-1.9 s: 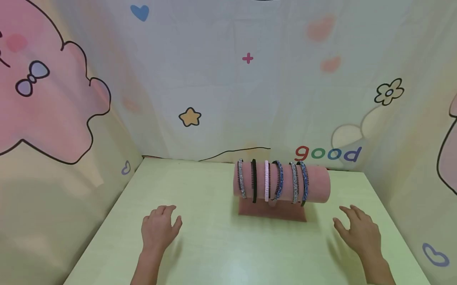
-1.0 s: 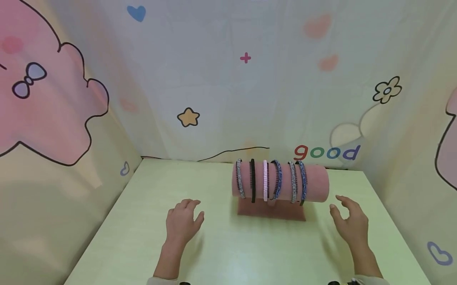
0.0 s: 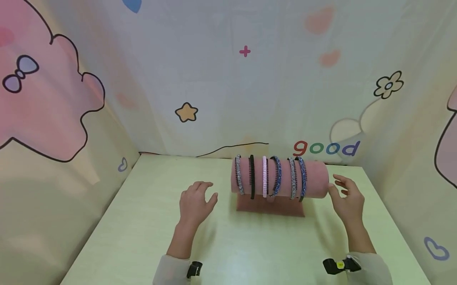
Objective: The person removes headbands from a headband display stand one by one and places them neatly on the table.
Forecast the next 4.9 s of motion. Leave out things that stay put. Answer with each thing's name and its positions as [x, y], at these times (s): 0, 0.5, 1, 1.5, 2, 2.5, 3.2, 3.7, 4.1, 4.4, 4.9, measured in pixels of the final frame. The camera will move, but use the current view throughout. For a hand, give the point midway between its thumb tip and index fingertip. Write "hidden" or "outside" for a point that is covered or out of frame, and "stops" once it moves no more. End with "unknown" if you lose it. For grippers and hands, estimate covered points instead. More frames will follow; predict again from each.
left hand: [217, 186] [224, 180] [230, 174] [237, 170] [239, 165] [242, 168] stops
right hand: [328, 177] [324, 169] [317, 162] [308, 160] stops

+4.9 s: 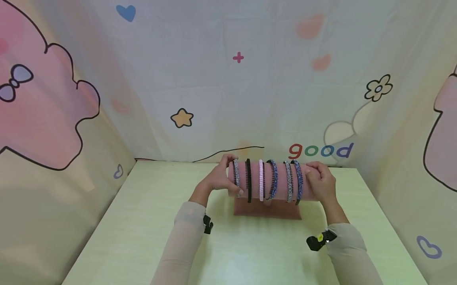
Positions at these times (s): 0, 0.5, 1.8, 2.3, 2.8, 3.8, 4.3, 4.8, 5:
silver rhinestone headband: [237, 175] [233, 173] [231, 175] [225, 179] [221, 183] [219, 185] [217, 190] [209, 189] [209, 188]
left hand: [241, 171] [237, 170] [235, 173] [229, 177] [225, 182] [221, 189] [220, 194] [212, 194] [212, 194]

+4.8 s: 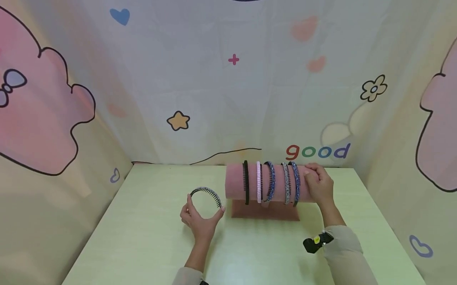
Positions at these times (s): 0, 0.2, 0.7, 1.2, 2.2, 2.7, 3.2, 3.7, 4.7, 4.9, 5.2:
left hand: [210, 196] [210, 196] [208, 196] [207, 194] [210, 197] [211, 198] [210, 198] [209, 196] [219, 185] [223, 182] [226, 178]

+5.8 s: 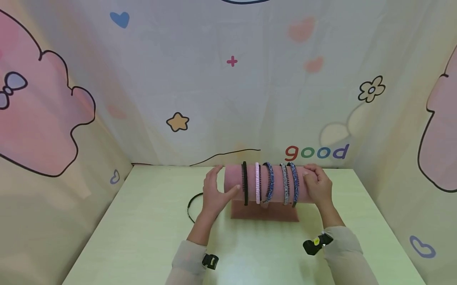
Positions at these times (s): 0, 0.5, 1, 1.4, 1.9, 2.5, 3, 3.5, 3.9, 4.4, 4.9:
left hand: [233, 173] [239, 172] [244, 171] [248, 170] [247, 171] [247, 174] stops

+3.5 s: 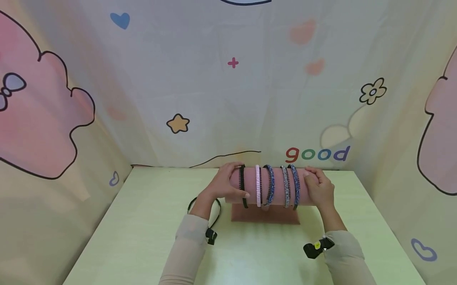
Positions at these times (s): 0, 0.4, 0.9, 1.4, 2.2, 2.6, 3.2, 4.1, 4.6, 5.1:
black toothed headband: [242, 184] [240, 183] [238, 182] [237, 183] [232, 181] [232, 181] [230, 180] [225, 180] stops
left hand: [247, 176] [245, 177] [243, 178] [245, 177] [242, 174] [239, 174] [237, 175] [233, 175] stops

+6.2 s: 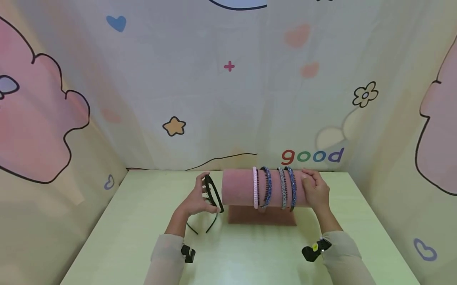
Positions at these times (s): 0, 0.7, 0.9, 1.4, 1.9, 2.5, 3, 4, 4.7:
black toothed headband: [213, 188] [209, 189] [207, 187] [196, 189] [182, 193] [169, 197] [165, 196] [168, 198] [170, 202]
left hand: [218, 187] [213, 192] [210, 194] [199, 195] [188, 199] [176, 203] [171, 202] [174, 201] [174, 207]

